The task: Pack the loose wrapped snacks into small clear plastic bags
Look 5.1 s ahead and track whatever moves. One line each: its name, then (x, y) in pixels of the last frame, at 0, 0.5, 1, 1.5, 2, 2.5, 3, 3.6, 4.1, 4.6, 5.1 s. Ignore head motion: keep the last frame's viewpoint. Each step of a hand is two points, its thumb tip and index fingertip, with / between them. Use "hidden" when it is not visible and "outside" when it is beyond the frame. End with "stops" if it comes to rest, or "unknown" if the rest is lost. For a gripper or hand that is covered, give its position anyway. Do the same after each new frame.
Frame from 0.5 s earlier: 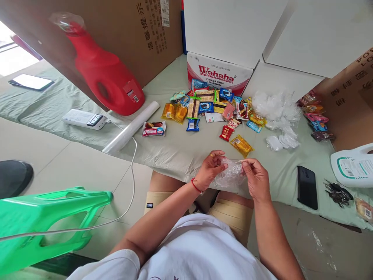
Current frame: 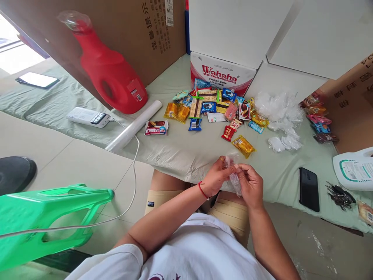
clear plastic wrap sheet: (234, 173) (238, 167) (232, 172) (212, 166) (225, 163) (219, 174) (209, 157) (216, 164) (210, 162) (205, 165) (212, 161)
left hand: (239, 165)/(235, 164) (223, 156)/(224, 164) (206, 153)/(201, 155) (202, 148)/(194, 152) (207, 152)/(205, 157) (199, 158)/(191, 156) (182, 140)/(178, 132) (191, 181)/(203, 174) (190, 182)/(203, 175) (186, 151)/(188, 150) (198, 145)/(192, 149)
right hand: (238, 169)/(235, 167) (245, 165)/(243, 163) (261, 157)/(261, 161) (226, 163)/(227, 153) (218, 158)/(217, 160) (240, 153)/(243, 158) (234, 143)/(237, 148) (248, 145)/(248, 147) (220, 155)/(224, 153) (224, 146)/(226, 145) (238, 144)/(239, 142)

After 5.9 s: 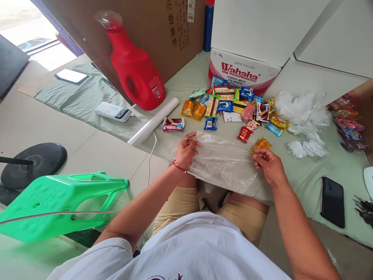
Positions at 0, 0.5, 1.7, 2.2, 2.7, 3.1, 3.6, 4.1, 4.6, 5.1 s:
clear plastic wrap sheet: (224, 162) (226, 167) (223, 153) (228, 151) (224, 156) stops
yellow snack packet: (279, 122) (279, 122) (279, 122) (279, 122) (279, 122) (279, 122) (279, 122) (276, 120) (240, 141) (222, 149)
wrapped bundle of blue and brown snacks: (353, 140) (353, 140) (353, 140) (353, 140) (353, 138) (343, 121) (342, 117) stops
left hand: (200, 136)/(197, 134) (212, 146)/(213, 128) (208, 153)/(209, 141) (208, 143)/(209, 140) (210, 147)/(213, 134) (211, 147)/(218, 131) (210, 149)/(213, 133) (213, 148)/(212, 135) (210, 145)/(211, 134) (211, 145)/(213, 136)
right hand: (253, 156)/(255, 153) (235, 136)/(228, 137) (232, 177)/(228, 171) (323, 155)/(317, 149) (346, 138)/(359, 135) (329, 129)/(337, 129) (340, 126)/(342, 123) (275, 126)/(280, 119) (247, 148)/(246, 138) (263, 150)/(252, 141)

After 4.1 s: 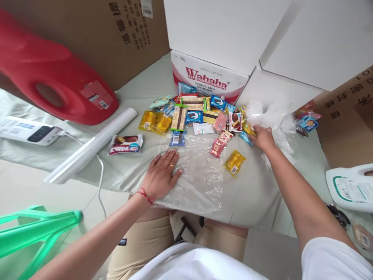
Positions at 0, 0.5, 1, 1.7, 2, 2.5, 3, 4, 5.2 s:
clear plastic wrap sheet: (195, 173) (195, 173) (195, 173) (195, 173) (195, 173) (201, 180) (196, 182) (168, 176) (175, 180)
yellow snack packet: (234, 163) (233, 164) (233, 165) (190, 162) (188, 167) (191, 170) (191, 169) (176, 168) (170, 171)
yellow snack packet: (249, 129) (207, 165) (188, 174) (188, 174) (185, 173) (189, 175) (190, 174) (174, 174) (169, 177)
left hand: (180, 170)/(179, 153) (176, 168)/(178, 153) (176, 168)/(180, 155) (174, 167)/(178, 153) (162, 168)/(172, 157) (179, 177)/(191, 170) (179, 178)/(190, 168) (145, 172)/(140, 175) (173, 208)/(175, 202)
right hand: (249, 136)/(253, 128) (215, 173)/(214, 160) (237, 166)/(226, 156) (188, 171)/(189, 153) (185, 178)/(185, 159) (203, 152)/(197, 132) (183, 149)/(188, 155) (183, 180)/(169, 177) unknown

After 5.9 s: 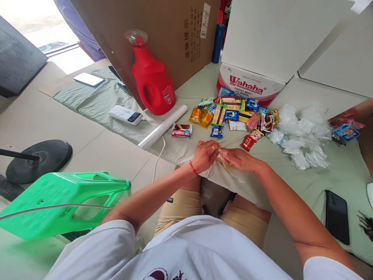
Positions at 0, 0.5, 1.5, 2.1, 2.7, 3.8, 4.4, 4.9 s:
clear plastic wrap sheet: (224, 159) (227, 158) (240, 160) (236, 159) (212, 159) (212, 154) (224, 156) (229, 156)
yellow snack packet: (224, 159) (226, 156) (236, 159) (236, 160) (221, 154) (217, 154) (223, 155) (229, 156)
yellow snack packet: (226, 162) (226, 158) (235, 161) (236, 162) (220, 157) (217, 157) hidden hidden
left hand: (220, 149)/(220, 151) (218, 147)/(218, 149) (228, 155)/(233, 157) (229, 156)/(234, 158) (204, 148)/(203, 136) (208, 145)/(204, 147) (224, 162)/(226, 150) (224, 160)/(229, 149)
right hand: (223, 152)/(217, 158) (230, 158)/(224, 149) (244, 158)/(243, 156) (240, 150)/(240, 154) (226, 158)/(226, 149) (225, 158)/(223, 150) (224, 160)/(223, 151) (229, 172)/(235, 151)

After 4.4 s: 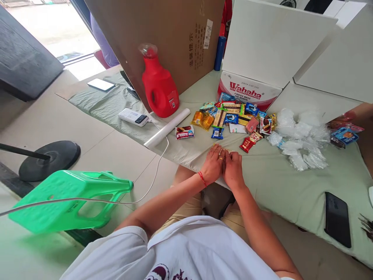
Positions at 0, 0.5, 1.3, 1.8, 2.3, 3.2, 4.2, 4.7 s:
clear plastic wrap sheet: (224, 156) (228, 156) (270, 169) (318, 152) (353, 139) (357, 144) stops
yellow snack packet: (223, 155) (228, 156) (270, 169) (318, 152) (353, 139) (357, 144) stops
yellow snack packet: hidden hidden (268, 173) (317, 154) (352, 140) (355, 145) stops
clear plastic wrap sheet: hidden hidden hidden hidden hidden (262, 154) (235, 175) (231, 173)
left hand: (223, 161)/(226, 151) (224, 160)/(229, 150) (248, 167)/(252, 162) (217, 153)/(218, 151) (220, 154)/(218, 150) (232, 160)/(229, 164) (235, 178)/(231, 179) (226, 164)/(219, 165)
right hand: (224, 160)/(223, 151) (229, 171)/(234, 151) (282, 173)/(275, 170) unknown

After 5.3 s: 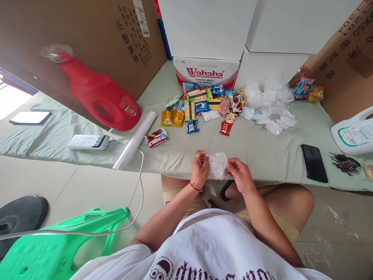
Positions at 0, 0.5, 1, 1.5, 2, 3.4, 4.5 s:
clear plastic wrap sheet: (218, 165) (221, 174) (215, 159) (216, 158) (216, 159) hidden (222, 150)
left hand: (211, 153)/(206, 158) (216, 163)/(212, 160) (201, 151)/(201, 158) (197, 146)/(197, 155) (199, 143)/(201, 154) unknown
right hand: (225, 164)/(226, 167) (225, 159)/(225, 160) (245, 157)/(244, 160) (227, 158)/(230, 161) (229, 149)/(232, 139) (227, 157)/(223, 143) (225, 203)/(218, 199)

